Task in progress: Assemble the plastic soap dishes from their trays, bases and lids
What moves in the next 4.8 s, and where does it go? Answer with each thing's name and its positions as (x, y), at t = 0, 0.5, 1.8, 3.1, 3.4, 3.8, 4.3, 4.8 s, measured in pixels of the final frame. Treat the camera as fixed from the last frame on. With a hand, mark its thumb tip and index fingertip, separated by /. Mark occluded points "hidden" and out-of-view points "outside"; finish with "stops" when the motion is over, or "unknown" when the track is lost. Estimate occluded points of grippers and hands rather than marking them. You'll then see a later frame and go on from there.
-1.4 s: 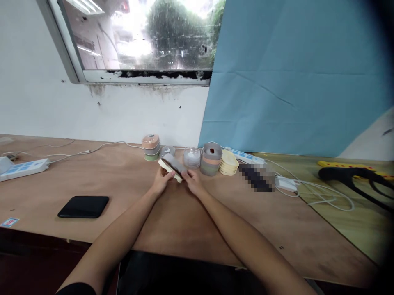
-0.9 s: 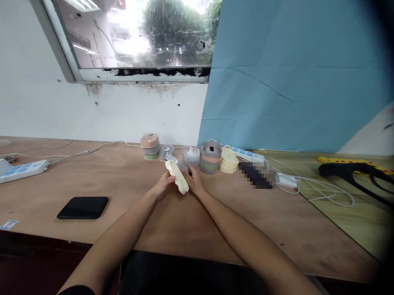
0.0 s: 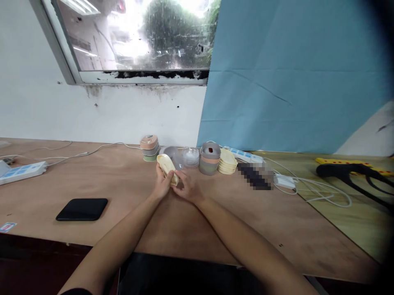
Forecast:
gray slotted soap dish tray: (174, 161) (176, 168) (180, 175) (168, 168) (170, 167) (172, 166) (213, 139) (211, 147)
cream soap dish base: (167, 169) (216, 152) (230, 156) stops
left hand: (173, 170)/(163, 160) (170, 174)/(170, 164) (176, 181)/(178, 177) (170, 171)/(169, 172) unknown
right hand: (173, 187)/(172, 172) (231, 158)/(231, 151) (231, 158)/(237, 158) (175, 190)/(174, 189) (175, 190)/(171, 186) (178, 181)/(179, 181) (216, 154)/(218, 152) (217, 154)/(218, 152)

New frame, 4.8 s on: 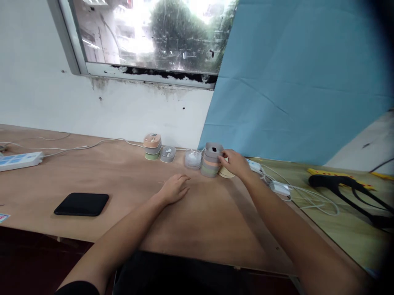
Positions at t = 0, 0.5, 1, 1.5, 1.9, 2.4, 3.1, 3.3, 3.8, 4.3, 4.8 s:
pink slotted soap dish tray: (152, 141) (152, 141) (152, 141) (154, 139) (176, 168) (183, 187) (183, 185) (183, 184) (183, 188) (183, 189) (180, 189)
clear soap dish lid: (153, 138) (153, 138) (153, 138) (154, 136) (176, 164) (183, 183) (183, 181) (183, 180) (187, 176) (187, 176) (188, 165)
left hand: (187, 188)/(191, 179) (188, 192)/(192, 185) (168, 152)/(163, 145) (160, 143)/(151, 134) (170, 172)/(168, 161) (179, 200)/(179, 171) (178, 196)/(177, 172) (177, 197)/(177, 171) (179, 186)/(178, 166) (174, 176)/(179, 168) unknown
right hand: (219, 157)/(220, 155) (227, 155)/(222, 151) (195, 184)/(190, 183) (197, 182)/(194, 183) (197, 180)/(193, 180) (196, 181)/(193, 181) (188, 192)/(187, 172) (188, 192)/(188, 173) (191, 188)/(198, 169) (190, 192)/(204, 166) (185, 183)/(181, 175)

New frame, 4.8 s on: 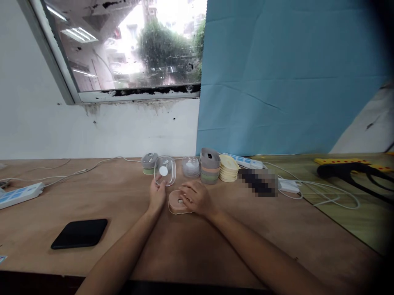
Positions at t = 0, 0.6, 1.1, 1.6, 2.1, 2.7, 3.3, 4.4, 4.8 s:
pink slotted soap dish tray: (180, 202) (185, 200) (185, 199) (185, 200) (185, 202) (184, 187) (182, 187) hidden (175, 183)
clear soap dish lid: (185, 175) (184, 161) (190, 164) stops
cream soap dish base: (179, 213) (186, 211) (187, 211) (188, 211) (189, 212) (184, 196) (182, 194) (240, 162) (232, 162)
right hand: (184, 195)/(179, 188) (187, 173)/(186, 170) (194, 167)/(192, 162) (194, 167)/(192, 166) (193, 190)/(191, 183) (193, 189)/(194, 176) (195, 187)/(197, 188) (254, 168)/(251, 174) (245, 168)/(239, 172)

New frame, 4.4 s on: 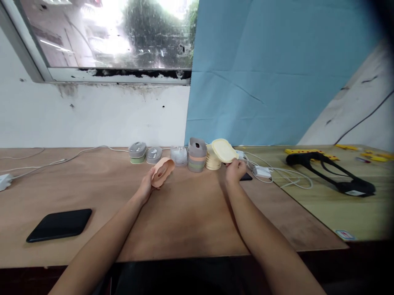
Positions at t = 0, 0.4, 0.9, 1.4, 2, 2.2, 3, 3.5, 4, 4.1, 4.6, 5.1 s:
pink slotted soap dish tray: hidden (162, 171) (163, 172) (160, 170) (166, 171) (168, 170) (199, 140) stops
cream soap dish base: (224, 151) (217, 151) stops
gray slotted soap dish tray: (154, 156) (154, 156) (154, 156) (154, 156) (154, 156) (154, 156) (154, 156) (154, 156) (154, 156) (154, 156) (153, 161) (163, 185)
clear soap dish lid: (154, 152) (154, 152) (154, 152) (154, 152) (154, 152) (154, 152) (154, 152) (154, 152) (154, 152) (154, 152) (153, 157) (162, 181)
right hand: (236, 157)/(233, 161) (228, 156)/(223, 161) (222, 158)/(228, 154) (221, 159)/(230, 153) (172, 193)/(168, 180) unknown

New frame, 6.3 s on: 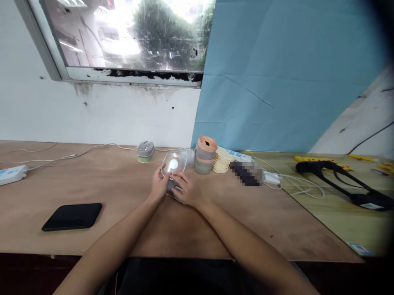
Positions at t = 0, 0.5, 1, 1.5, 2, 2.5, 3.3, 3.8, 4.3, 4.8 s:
gray slotted soap dish tray: (175, 188) (181, 190) (182, 191) (181, 190) (181, 191) (178, 179) (180, 169) (176, 170) (192, 158) (212, 139)
clear soap dish lid: (174, 165) (185, 148) (185, 154) stops
cream soap dish base: (179, 202) (184, 202) (184, 203) (184, 202) (185, 203) (178, 187) (171, 171) stops
left hand: (170, 171)/(165, 164) (179, 183)/(178, 174) (179, 183)/(179, 178) (178, 184)/(178, 179) (183, 200)/(179, 178) (176, 185)/(165, 164) (179, 181)/(164, 164) (178, 182)/(163, 164) (176, 182)/(166, 164) (173, 178)/(167, 163)
right hand: (174, 189)/(169, 176) (188, 152)/(185, 151) (188, 154)/(185, 150) (186, 155)/(186, 151) (188, 178)/(186, 174) (185, 185)/(183, 178) (187, 177)/(182, 175) (180, 188)/(182, 172) (201, 172)/(203, 164) (227, 136)/(228, 134)

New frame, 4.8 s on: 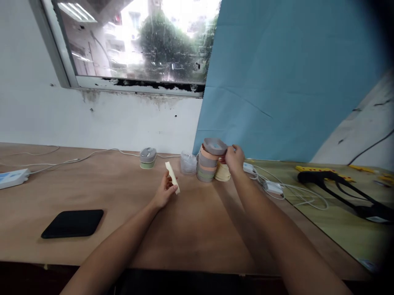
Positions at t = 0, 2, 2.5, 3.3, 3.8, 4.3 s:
cream soap dish base: (172, 177) (231, 160) (228, 162) stops
left hand: (177, 185)/(170, 170) (179, 190)/(180, 182) (179, 190)/(178, 179) (179, 191)/(178, 180) (161, 174)/(158, 166) (155, 162)/(142, 153)
right hand: (229, 145)/(231, 143) (244, 163)/(242, 161) (235, 162)/(233, 163) (243, 162)/(241, 162) (188, 199)/(186, 200) (191, 195)/(189, 195)

